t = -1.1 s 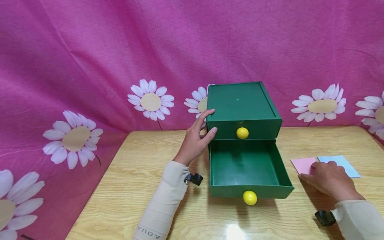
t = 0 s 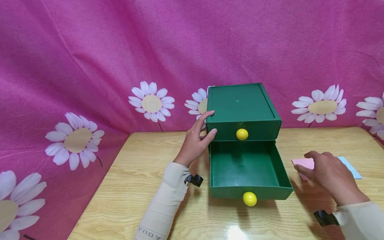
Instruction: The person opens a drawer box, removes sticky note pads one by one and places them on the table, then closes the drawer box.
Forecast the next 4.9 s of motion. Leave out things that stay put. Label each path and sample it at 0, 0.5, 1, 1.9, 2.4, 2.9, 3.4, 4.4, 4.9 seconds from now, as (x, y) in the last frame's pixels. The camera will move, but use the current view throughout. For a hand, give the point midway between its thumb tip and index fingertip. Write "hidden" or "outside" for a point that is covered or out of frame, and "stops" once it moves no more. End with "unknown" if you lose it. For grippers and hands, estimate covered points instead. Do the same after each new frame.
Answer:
right hand: (297, 161) (292, 157) (287, 156) (272, 169) (264, 178) (260, 186) (250, 200) (248, 203) (247, 202)

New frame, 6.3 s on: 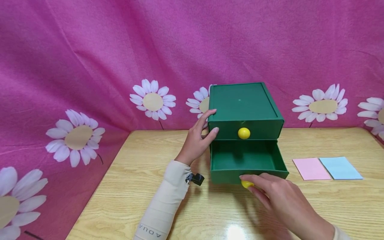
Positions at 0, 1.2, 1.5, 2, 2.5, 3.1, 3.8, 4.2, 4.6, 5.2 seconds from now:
green drawer with yellow knob: (248, 169) (245, 154) (245, 152) (244, 150) stops
right hand: (244, 184) (241, 166) (241, 163) (240, 158) (239, 154) (239, 153) stops

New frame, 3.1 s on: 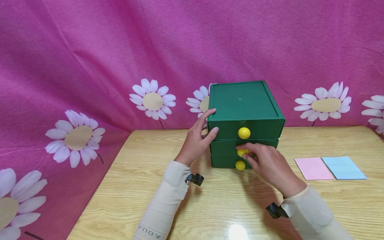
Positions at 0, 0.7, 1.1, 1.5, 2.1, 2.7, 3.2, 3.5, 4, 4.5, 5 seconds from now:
right hand: (239, 152) (239, 152) (239, 151) (239, 151) (242, 152) (245, 155) (243, 161) (240, 162) (238, 166) stops

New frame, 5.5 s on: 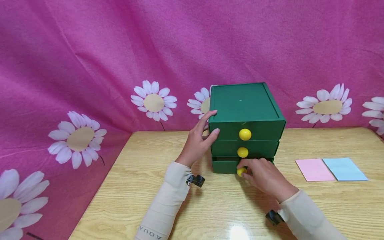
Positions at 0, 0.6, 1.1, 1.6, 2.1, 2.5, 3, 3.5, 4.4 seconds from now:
green drawer with yellow knob: (242, 165) (243, 168) (244, 170) (244, 171) (245, 174) (245, 175) (245, 177) (245, 179) (248, 183)
right hand: (240, 171) (240, 175) (241, 180) (242, 183) (242, 188) (243, 190) (244, 192) (245, 195) (248, 199)

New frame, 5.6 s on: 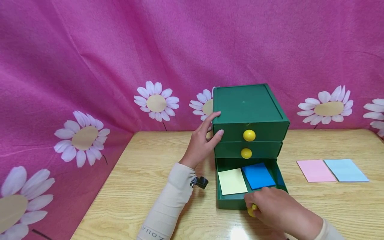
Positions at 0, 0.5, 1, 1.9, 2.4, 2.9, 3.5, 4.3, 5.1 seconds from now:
right hand: (251, 210) (251, 211) (239, 190) (227, 181) (226, 180) (225, 180) (225, 180) (226, 174) (231, 177)

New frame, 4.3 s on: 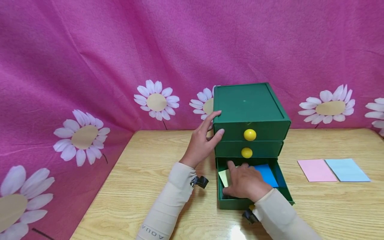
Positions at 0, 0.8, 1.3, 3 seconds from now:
yellow sticky note pad: (229, 179) (233, 179) (239, 177) (307, 175)
right hand: (226, 174) (232, 176) (239, 178) (302, 178)

